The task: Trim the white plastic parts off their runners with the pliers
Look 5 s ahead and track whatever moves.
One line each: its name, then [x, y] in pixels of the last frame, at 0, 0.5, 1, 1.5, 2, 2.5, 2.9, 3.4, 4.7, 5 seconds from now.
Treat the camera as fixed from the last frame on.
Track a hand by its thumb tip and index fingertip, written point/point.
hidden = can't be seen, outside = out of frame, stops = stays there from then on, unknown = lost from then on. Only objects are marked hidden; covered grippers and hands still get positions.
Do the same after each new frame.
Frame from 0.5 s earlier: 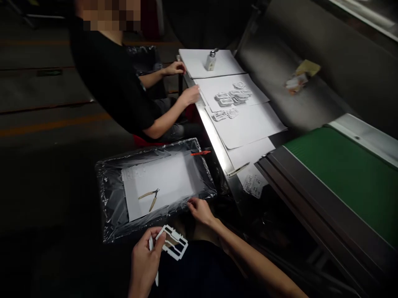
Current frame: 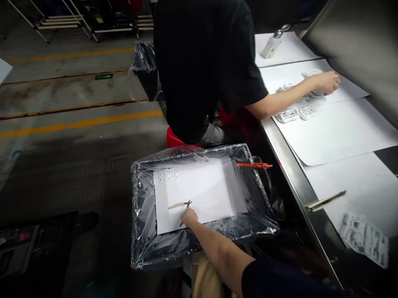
pliers with beige handles: [183, 209] [201, 215] [334, 296] outside outside outside outside outside hidden hidden
right hand: [180, 215]/[184, 215] [212, 221]/[211, 224] outside outside outside unknown

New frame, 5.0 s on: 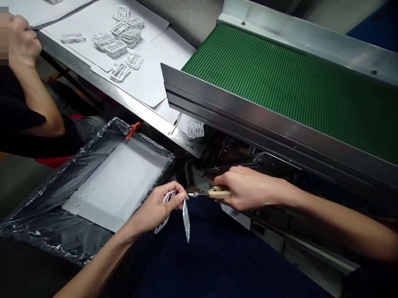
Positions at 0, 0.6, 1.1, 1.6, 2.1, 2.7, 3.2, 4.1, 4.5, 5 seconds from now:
pliers with beige handles: [210, 193] [220, 188] [217, 187] [218, 188] [222, 179] [214, 180] [203, 178] [220, 181] [222, 161] [219, 165]
bunch of white plastic frames: [179, 216] [182, 202] [185, 204] [184, 203] [184, 194] [185, 187] [184, 185] [199, 148] [186, 184] [171, 180]
single white plastic frame: hidden hidden hidden hidden hidden hidden hidden [196, 130] [197, 151] [201, 173]
left hand: [188, 192]/[187, 200] [185, 181]/[194, 181] [187, 182]/[197, 182] [189, 183]/[198, 182] [184, 172]/[193, 168] [182, 168]/[191, 162] [188, 165]/[191, 163] [200, 131]/[201, 134] [195, 162]/[194, 168] [189, 164]/[189, 165]
right hand: [223, 198]/[229, 200] [223, 193]/[222, 190] [225, 194]/[219, 184] [227, 193]/[225, 190] [218, 182]/[222, 181] [201, 190]/[206, 189] [196, 187]/[201, 186] [212, 185]/[213, 183] [211, 163]/[213, 165] [208, 173]/[213, 171]

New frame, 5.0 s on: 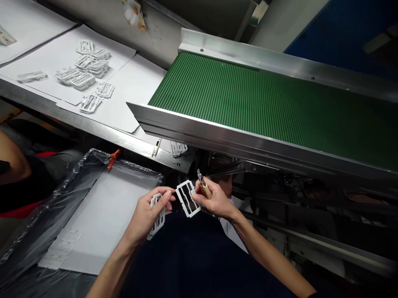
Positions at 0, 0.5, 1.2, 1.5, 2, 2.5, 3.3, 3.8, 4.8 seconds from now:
pliers with beige handles: [204, 186] [200, 201] [200, 222] [209, 227] [207, 231] [211, 231] [228, 210] [221, 215] [220, 218]
bunch of white plastic frames: [157, 215] [165, 199] [165, 223] [160, 237] [164, 241] [171, 240] [173, 245] stops
single white plastic frame: [188, 199] [189, 212] [182, 253] [181, 261] [185, 265] [189, 264] [190, 253] [192, 245] [191, 247]
left hand: [173, 193]/[175, 192] [181, 198]/[175, 206] [182, 217]/[180, 226] [180, 228]/[177, 240] [184, 230]/[180, 243] [190, 229]/[186, 243] [194, 225]/[195, 223] [188, 216]/[198, 213] [189, 221]/[201, 216]
right hand: [194, 197]/[199, 194] [195, 210]/[197, 206] [198, 236]/[194, 226] [224, 234]/[210, 225] [222, 235]/[220, 226] [230, 236]/[229, 228] [232, 221]/[243, 217] [231, 223]/[228, 215] [232, 220]/[230, 219]

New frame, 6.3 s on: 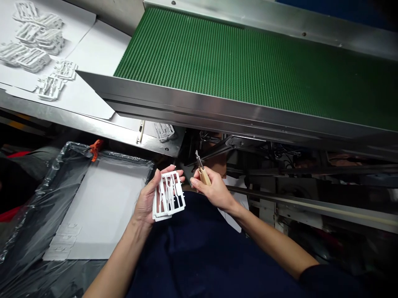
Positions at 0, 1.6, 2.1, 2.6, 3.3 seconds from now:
pliers with beige handles: [203, 172] hidden hidden [188, 176] [160, 153]
bunch of white plastic frames: [165, 199] hidden hidden [133, 169] [67, 236]

